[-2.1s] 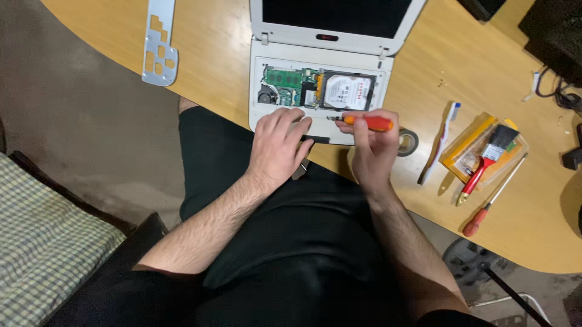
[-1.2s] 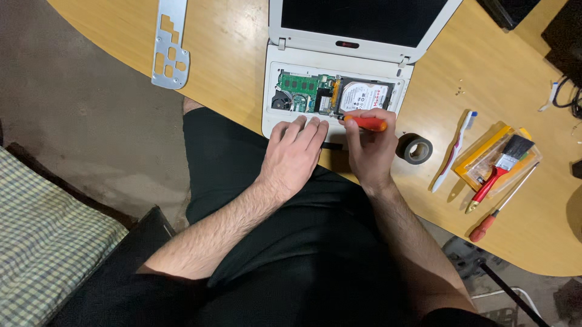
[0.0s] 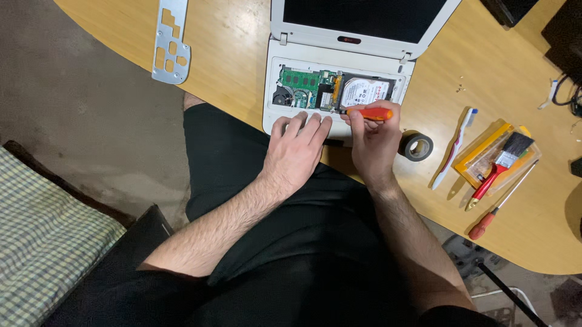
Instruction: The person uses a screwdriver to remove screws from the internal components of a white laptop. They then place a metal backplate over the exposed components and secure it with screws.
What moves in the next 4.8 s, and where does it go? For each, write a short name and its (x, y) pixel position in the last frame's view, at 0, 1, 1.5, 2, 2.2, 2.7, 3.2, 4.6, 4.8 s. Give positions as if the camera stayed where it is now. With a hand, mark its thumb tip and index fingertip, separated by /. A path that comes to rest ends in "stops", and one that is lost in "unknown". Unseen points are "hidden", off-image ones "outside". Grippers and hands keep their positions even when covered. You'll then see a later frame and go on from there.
orange-handled screwdriver: (368, 114) (365, 114) (367, 114) (366, 111) (368, 110) (368, 111) (363, 117) (342, 116) (348, 116)
right hand: (353, 110)/(368, 105) (349, 111)/(364, 105) (350, 110)/(366, 104) (350, 107)/(367, 102) (351, 107)/(368, 101) (350, 107)/(368, 102) (348, 112)/(365, 107) (345, 115)/(371, 126) (356, 128)/(366, 125)

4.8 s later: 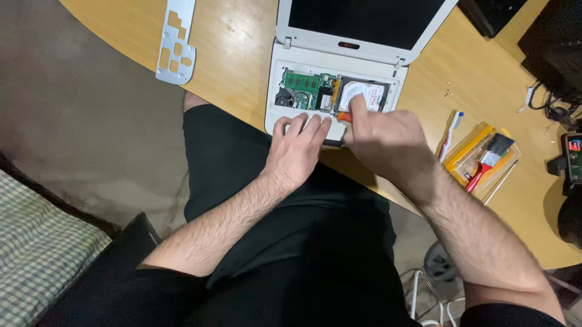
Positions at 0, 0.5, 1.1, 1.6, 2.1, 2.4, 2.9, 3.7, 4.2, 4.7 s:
orange-handled screwdriver: (347, 117) (344, 116) (340, 115) (347, 115) (343, 118) (343, 117) (345, 117) (340, 115) (347, 115) (369, 175)
left hand: (318, 137)/(327, 121) (318, 138)/(327, 120) (319, 145)/(327, 121) (319, 144)/(327, 120) (318, 144)/(327, 120) (318, 144)/(327, 121) (318, 145)/(327, 121) (319, 145)/(328, 121) (318, 143)/(327, 120) (343, 160)/(344, 156)
right hand: (356, 128)/(365, 126) (337, 115)/(357, 115) (339, 111)/(360, 122) (347, 123)/(362, 120) (350, 118)/(363, 127) (351, 117)/(366, 126) (348, 120)/(358, 120) (346, 112)/(358, 117) (353, 106)/(367, 114) (376, 175)/(373, 172)

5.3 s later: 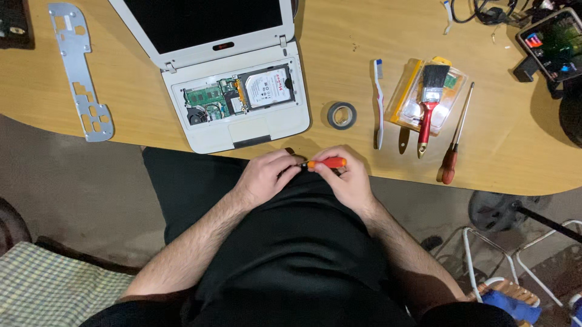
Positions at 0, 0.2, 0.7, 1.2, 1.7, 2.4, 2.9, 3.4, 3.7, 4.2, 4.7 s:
orange-handled screwdriver: (326, 163) (355, 147) (363, 119) (354, 109) (300, 114) (269, 123) (208, 85) (188, 79) (187, 79) (184, 83) (178, 86)
left hand: (302, 167)/(300, 164) (304, 169)/(303, 150) (300, 164)/(303, 152) (299, 166)/(298, 160) (262, 138)/(252, 129) (241, 134)/(240, 132) (185, 115)/(173, 103) (183, 115)/(182, 100) (182, 115)/(181, 100) (181, 116)/(182, 100) (184, 115)/(184, 96)
right hand: (316, 163)/(318, 157) (347, 143)/(347, 142) (344, 115)/(362, 111) (342, 106)/(357, 102) (286, 114)/(300, 107) (251, 126)/(266, 116) (196, 88)/(203, 76) (178, 83)/(181, 72) (177, 83)/(182, 72) (178, 91)/(178, 76) (172, 92)/(168, 89)

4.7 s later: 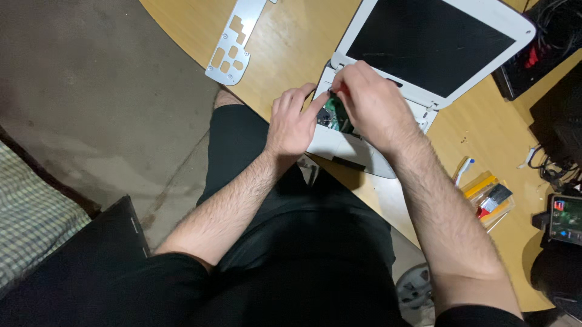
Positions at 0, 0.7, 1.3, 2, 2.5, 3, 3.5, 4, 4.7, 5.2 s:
left hand: (313, 108)/(327, 94) (315, 107)/(327, 96) (315, 107)/(327, 96) (315, 107)/(329, 93) (313, 107)/(329, 93) (313, 107)/(328, 93) (316, 105)/(316, 90) stops
right hand: (341, 93)/(339, 89) (351, 84)/(372, 94) (346, 85)/(366, 88) (345, 93)/(345, 89) (347, 90)/(359, 87) (347, 91)/(358, 82) (345, 89)/(362, 90) (351, 88)/(367, 87) (347, 83)/(367, 90) (337, 85)/(347, 82)

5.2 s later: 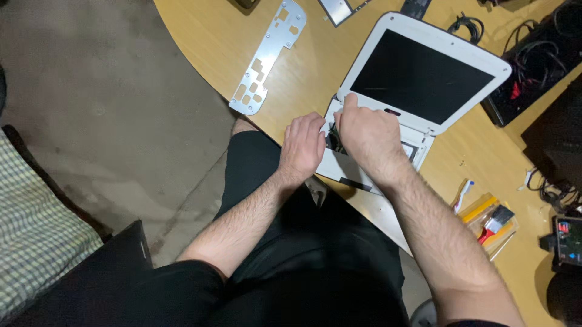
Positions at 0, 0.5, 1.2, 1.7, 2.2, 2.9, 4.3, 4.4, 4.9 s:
orange-handled screwdriver: hidden (382, 204) (458, 238) (453, 224) (460, 223) (457, 219) (431, 195) (419, 183) (367, 130)
left hand: (324, 132)/(324, 121) (320, 134)/(321, 123) (366, 198)/(366, 194) (370, 209)/(367, 207) (369, 208)/(365, 206) (365, 208)/(363, 205) (376, 214)/(372, 213) (369, 203)/(361, 205) (324, 145)/(318, 138)
right hand: (342, 114)/(351, 112) (375, 205)/(376, 198) (448, 231)/(457, 234) (443, 216)/(458, 220) (450, 216)/(465, 221) (447, 210)/(464, 217) (428, 192)/(434, 191) (417, 179)/(422, 178) (357, 127)/(375, 121)

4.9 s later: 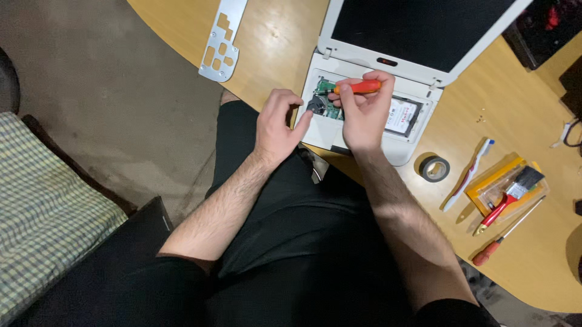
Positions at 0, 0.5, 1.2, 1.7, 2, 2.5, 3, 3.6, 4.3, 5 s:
orange-handled screwdriver: (356, 88) (354, 86) (350, 88) (354, 89) (348, 91) (338, 94) (356, 89) (354, 91) (358, 92) (354, 95)
left hand: (308, 110)/(300, 102) (314, 112)/(307, 99) (324, 115)/(313, 91) (309, 109)/(303, 97) (307, 105)/(306, 93) (305, 104)/(305, 94) (306, 104)/(306, 94) (305, 101)/(304, 90) (313, 94)/(312, 93) (314, 94)/(311, 95)
right hand: (344, 86)/(366, 75) (342, 83)/(361, 75) (339, 85)/(356, 76) (339, 88)/(363, 78) (334, 89)/(356, 80) (324, 92)/(339, 84) (343, 85)/(364, 77) (341, 87)/(362, 80) (346, 88)/(366, 82) (342, 92)/(363, 86)

